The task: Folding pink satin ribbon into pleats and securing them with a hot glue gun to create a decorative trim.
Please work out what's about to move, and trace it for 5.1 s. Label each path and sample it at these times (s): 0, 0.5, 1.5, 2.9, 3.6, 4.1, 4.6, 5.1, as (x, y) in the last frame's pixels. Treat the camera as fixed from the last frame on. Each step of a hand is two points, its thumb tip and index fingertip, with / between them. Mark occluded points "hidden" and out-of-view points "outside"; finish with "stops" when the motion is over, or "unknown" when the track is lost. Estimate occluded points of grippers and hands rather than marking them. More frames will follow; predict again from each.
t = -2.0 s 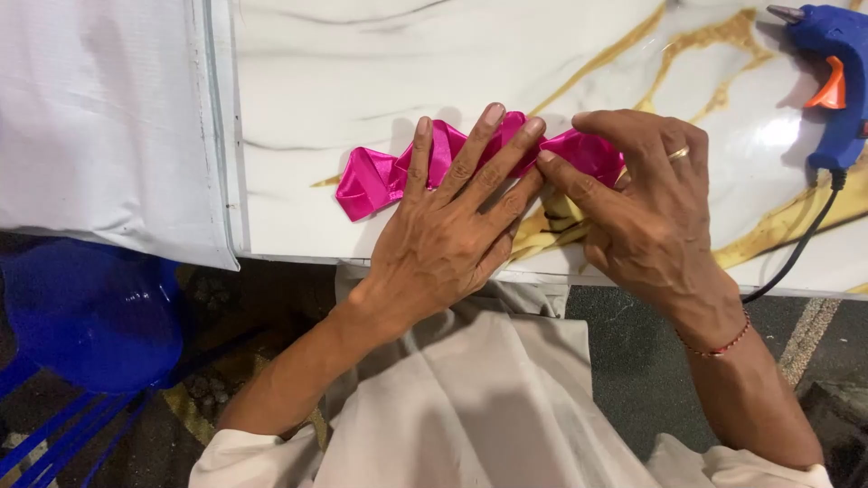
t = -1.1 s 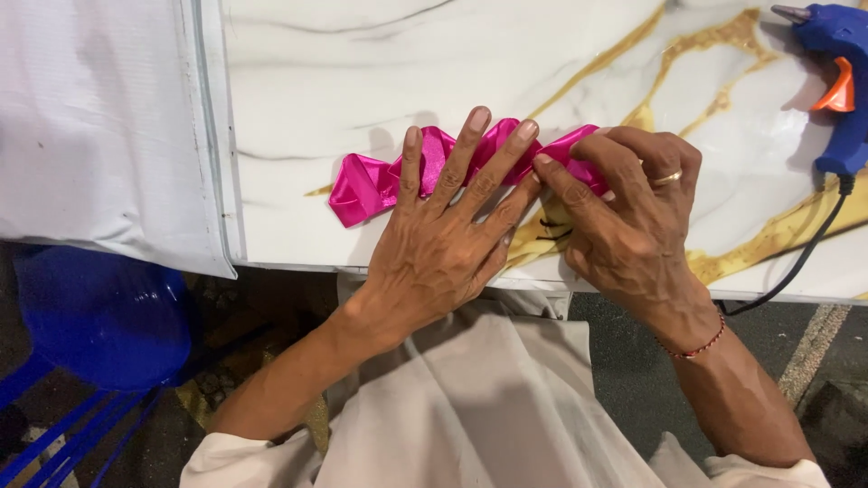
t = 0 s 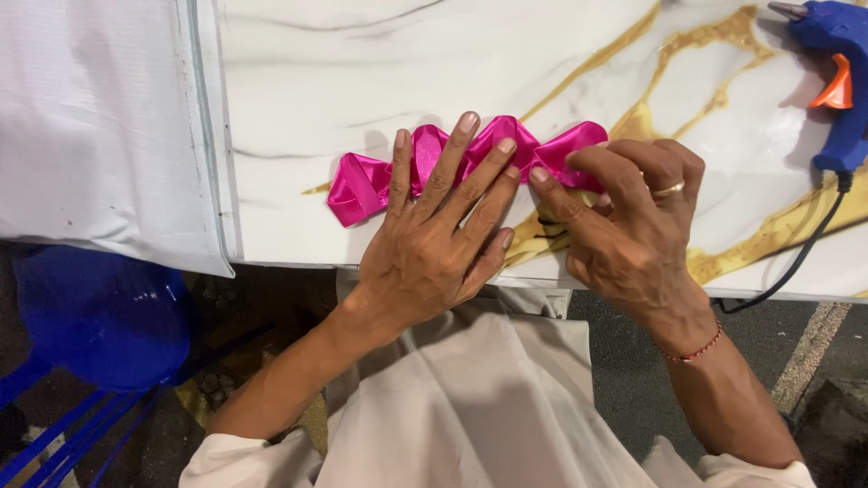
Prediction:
magenta pleated ribbon strip: (468, 160) (473, 165) (475, 165) (476, 169) (447, 178) (415, 165) (409, 178) (409, 175)
left hand: (512, 223)/(515, 169) (516, 226)/(525, 164) (517, 230)/(527, 167) (481, 191)/(458, 96) (484, 173)/(483, 133) (452, 164)/(454, 112) (541, 250)/(543, 181) (535, 234)/(542, 177)
right hand: (548, 178)/(537, 175) (596, 179)/(551, 170) (556, 182)/(544, 160) (598, 176)/(611, 103) (559, 175)/(568, 139) (568, 212)/(546, 173) (583, 206)/(542, 156) (573, 207)/(542, 156)

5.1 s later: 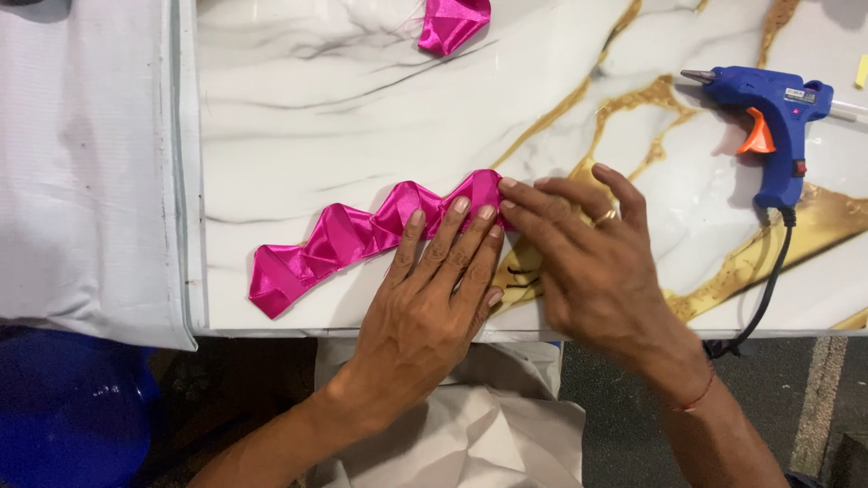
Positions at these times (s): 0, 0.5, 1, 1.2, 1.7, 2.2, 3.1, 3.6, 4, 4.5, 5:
magenta pleated ribbon strip: (373, 232) (373, 233) (372, 229) (367, 231) (362, 229) (357, 230) stops
blue hot glue gun: (777, 108) (777, 108) (777, 108) (777, 108) (776, 99) (821, 125) (633, 206) (636, 209) (635, 202) stops
left hand: (500, 282)/(500, 227) (500, 284)/(499, 229) (499, 283)/(495, 229) (486, 285)/(489, 230) (497, 289)/(508, 222) (488, 285)/(501, 226) (474, 273)/(485, 223) stops
right hand: (536, 255)/(499, 207) (530, 252)/(493, 183) (718, 172)/(716, 131) (817, 163)/(832, 165) (770, 143)/(802, 129) outside/(845, 161) (634, 219)/(618, 190) (631, 226)/(627, 191) (630, 216)/(631, 181) (632, 209)/(637, 174) (631, 214)/(631, 179)

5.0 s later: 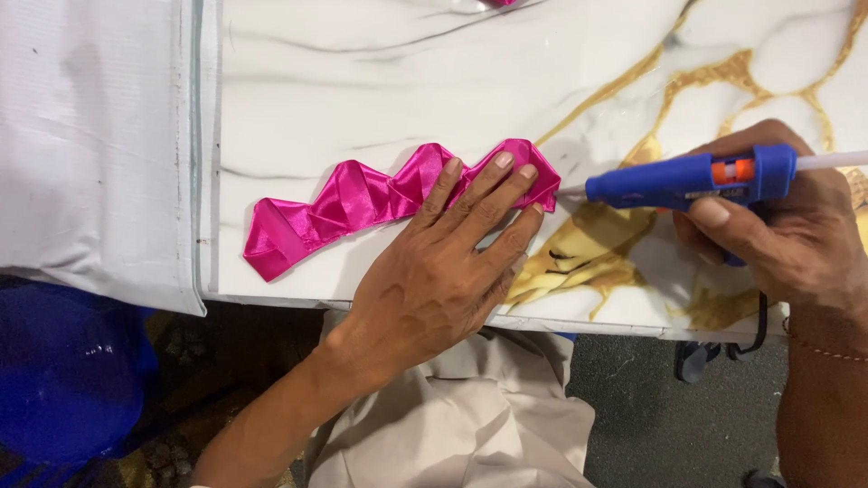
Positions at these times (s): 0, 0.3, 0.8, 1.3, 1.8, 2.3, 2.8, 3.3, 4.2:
blue hot glue gun: (712, 183) (712, 182) (706, 189) (711, 170) (710, 167) (711, 169) (714, 176) (699, 194) (714, 206)
right hand: (695, 202)/(696, 164) (694, 203)/(698, 160) (691, 210)/(692, 165) (692, 190)/(700, 151) (691, 185)/(704, 148) (692, 192)/(697, 156) (698, 200)/(698, 172) (697, 221)/(693, 182) (698, 231)/(696, 187)

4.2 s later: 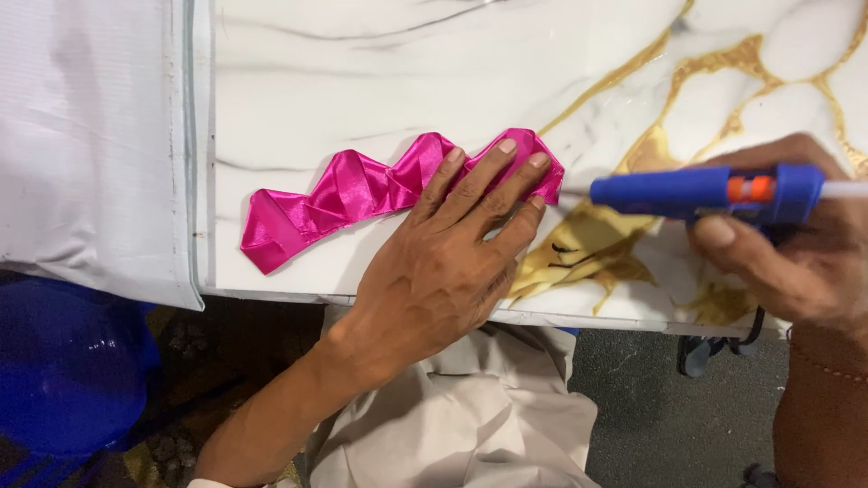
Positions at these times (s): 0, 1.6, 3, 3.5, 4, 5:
blue hot glue gun: (726, 195) (708, 175) (850, 88) stops
folded magenta ribbon petal: outside outside outside (607, 11) (689, 32) (667, 177)
left hand: (522, 247)/(548, 188) (517, 246)/(546, 191) (526, 249)/(545, 206) stops
right hand: (707, 222)/(705, 177) (698, 199)/(711, 152) unknown

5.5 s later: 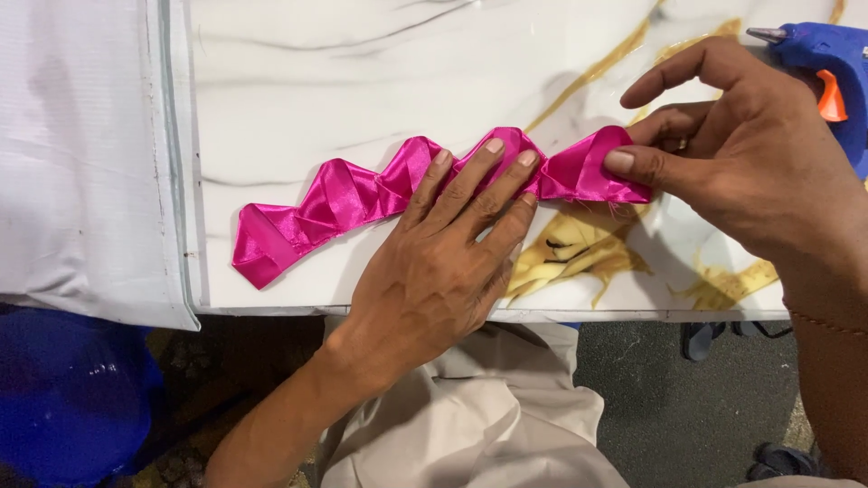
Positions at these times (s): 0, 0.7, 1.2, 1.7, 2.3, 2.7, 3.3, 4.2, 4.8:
left hand: (516, 248)/(535, 187) (517, 246)/(550, 187) (515, 245)/(547, 181) (520, 248)/(546, 177) (522, 243)/(546, 178) (523, 242)/(547, 177) (517, 248)/(548, 180) (527, 237)/(527, 178) (492, 267)/(484, 274)
right hand: (611, 162)/(630, 104) (595, 167)/(622, 117) (596, 169)/(621, 122) (586, 201)/(567, 157) (560, 190)/(553, 154) (562, 192)/(553, 156) (564, 205)/(558, 161) (580, 205)/(605, 200) (546, 221)/(542, 188)

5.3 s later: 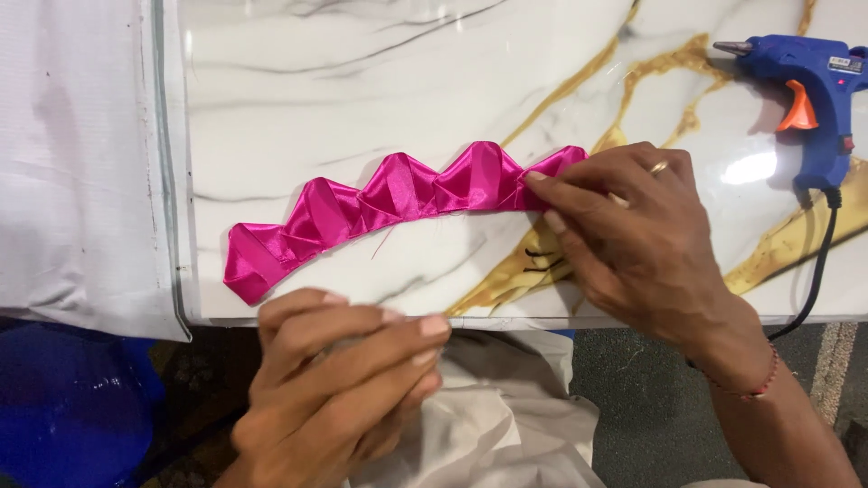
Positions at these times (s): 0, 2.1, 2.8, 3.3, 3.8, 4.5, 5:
folded magenta ribbon petal: hidden hidden hidden hidden outside (541, 36) (541, 36)
left hand: (439, 376)/(434, 361) (363, 452)/(306, 456) (375, 438)/(370, 437) (392, 428)/(386, 426) (407, 418)/(400, 419) (399, 391)/(393, 391) (393, 376)/(387, 381)
right hand: (542, 220)/(536, 185) (524, 483)/(489, 426) unknown

